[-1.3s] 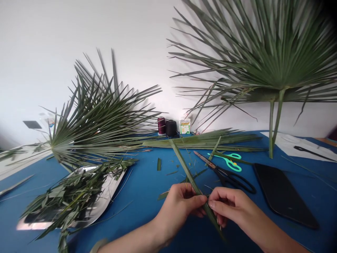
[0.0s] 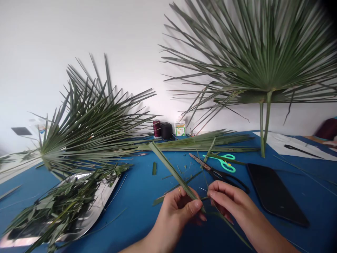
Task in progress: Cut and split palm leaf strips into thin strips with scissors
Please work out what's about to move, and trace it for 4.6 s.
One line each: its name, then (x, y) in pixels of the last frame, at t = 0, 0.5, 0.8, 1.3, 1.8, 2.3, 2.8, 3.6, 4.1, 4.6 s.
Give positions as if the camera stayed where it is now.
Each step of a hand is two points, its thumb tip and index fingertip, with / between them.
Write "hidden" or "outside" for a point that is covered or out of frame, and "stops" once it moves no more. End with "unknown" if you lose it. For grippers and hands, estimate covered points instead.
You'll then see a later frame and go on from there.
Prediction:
green palm leaf strip: (194, 197) (190, 192) (202, 194) (186, 185) (182, 183) (191, 191) (219, 211) (193, 193) (201, 193) (200, 189)
left hand: (203, 198)/(200, 203) (192, 187)/(197, 182) (209, 207)/(200, 199) (192, 192)/(190, 194) (191, 189)/(187, 190) (197, 197)/(189, 187) outside/(216, 235) (206, 204)/(195, 202) (215, 216)/(202, 208) (214, 215)/(200, 208)
right hand: (208, 191)/(206, 199) (204, 195)/(195, 192) (202, 193)/(202, 200) (217, 177)/(214, 178) (212, 188)/(210, 192) (204, 195)/(207, 203) (219, 179)/(218, 183) (199, 199)/(201, 206) (206, 189)/(206, 198) (201, 199)/(208, 203)

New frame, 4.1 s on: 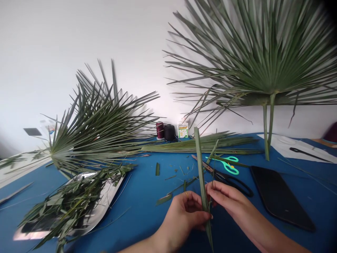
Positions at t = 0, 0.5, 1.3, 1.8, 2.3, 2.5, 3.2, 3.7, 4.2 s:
left hand: (217, 216)/(205, 208) (217, 214)/(203, 207) (206, 201)/(202, 205) (208, 204)/(202, 206) (208, 204)/(202, 206) (208, 203)/(202, 206) (209, 206)/(200, 207) (205, 201)/(198, 205) (206, 200)/(199, 200)
right hand: (209, 189)/(209, 198) (204, 198)/(211, 202) (209, 198)/(208, 203) (208, 202)/(205, 209) (207, 210)/(210, 212) (207, 207)/(209, 210) (202, 205)/(210, 215) (204, 204)/(208, 214) (203, 199)/(209, 210)

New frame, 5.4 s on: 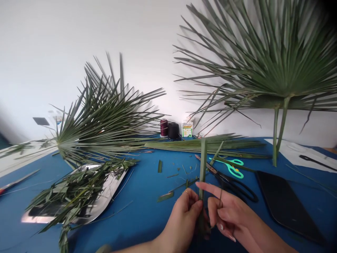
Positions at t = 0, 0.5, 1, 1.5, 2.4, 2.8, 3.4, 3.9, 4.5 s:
green palm leaf strip: (201, 195) (208, 196) (208, 194) (216, 204) (205, 189) (210, 194) (215, 197) (202, 185) (214, 190)
left hand: (207, 197)/(200, 204) (204, 193)/(207, 206) (203, 195)/(209, 213) (215, 215)/(224, 239) (213, 207)/(218, 218) (215, 209)/(219, 224) (218, 216)/(215, 217) (213, 210)/(204, 206) (203, 211)/(204, 212)
right hand: (214, 208)/(197, 185) (219, 187)/(213, 184) (216, 195)/(209, 184) (217, 191)/(212, 196) (220, 205)/(217, 210) (217, 203)/(208, 183) (219, 208)/(215, 208) (221, 206)/(216, 210) (219, 202)/(218, 188)

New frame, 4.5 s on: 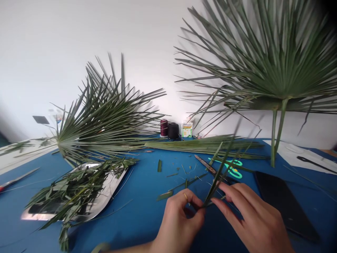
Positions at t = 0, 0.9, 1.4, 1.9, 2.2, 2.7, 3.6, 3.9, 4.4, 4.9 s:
green palm leaf strip: (213, 188) (218, 183) (204, 186) (197, 182) (204, 190) (211, 203) (186, 185) (185, 187) (188, 193) (181, 184)
black-handled scissors: (220, 176) (220, 176) (220, 176) (220, 176) (220, 176) (220, 176) (218, 176) (223, 172) (228, 172) (214, 173)
left hand: (202, 208)/(202, 209) (201, 208)/(201, 208) (208, 208)/(200, 206) (205, 196)/(196, 197) (213, 207)/(199, 205) (222, 220)/(213, 210) (191, 191)/(184, 190) (191, 191)/(187, 190) (192, 194)/(189, 188) (187, 181)/(186, 183)
right hand: (217, 199)/(216, 186) (218, 196)/(215, 196) (219, 214)/(208, 209) unknown

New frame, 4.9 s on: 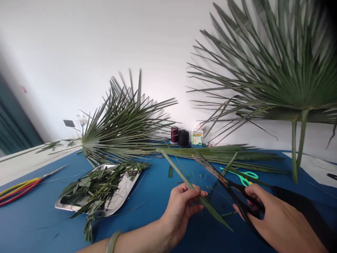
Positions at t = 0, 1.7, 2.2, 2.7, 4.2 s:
green palm leaf strip: (194, 190) (224, 227) (215, 222) (191, 186) (179, 163)
black-handled scissors: (226, 183) (238, 175) (230, 181) (224, 189) (218, 192)
left hand: (200, 188)/(198, 190) (227, 225)/(233, 227) (226, 227)/(226, 226) (199, 175)/(198, 178) (193, 172)/(190, 174)
right hand: (238, 204)/(247, 201) (232, 205)/(233, 208) (228, 207)/(232, 209) (231, 210)/(238, 206) (227, 216)/(234, 208)

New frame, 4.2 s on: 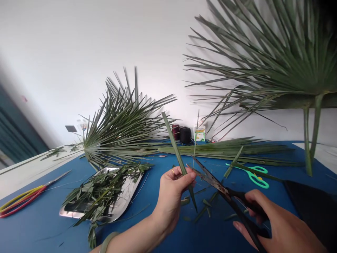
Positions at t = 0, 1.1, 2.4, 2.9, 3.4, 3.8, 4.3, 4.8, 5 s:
green palm leaf strip: (181, 164) (194, 168) (191, 168) (192, 169) (195, 171) (197, 172) (198, 170) (198, 173) (202, 182)
black-handled scissors: (225, 192) (228, 191) (229, 196) (230, 196) (231, 192) (231, 190) (229, 198) (255, 176) (267, 165)
left hand: (197, 173)/(193, 176) (208, 187)/(204, 190) (205, 185)/(197, 185) (205, 186)/(198, 186) (209, 190)/(203, 189) (208, 192)/(204, 190) (208, 194)/(204, 191) (210, 193)/(206, 191) (223, 210)/(219, 207)
right hand: (237, 218)/(245, 209) (239, 220)/(248, 211) (244, 225)/(252, 215) (246, 223)/(255, 213) unknown

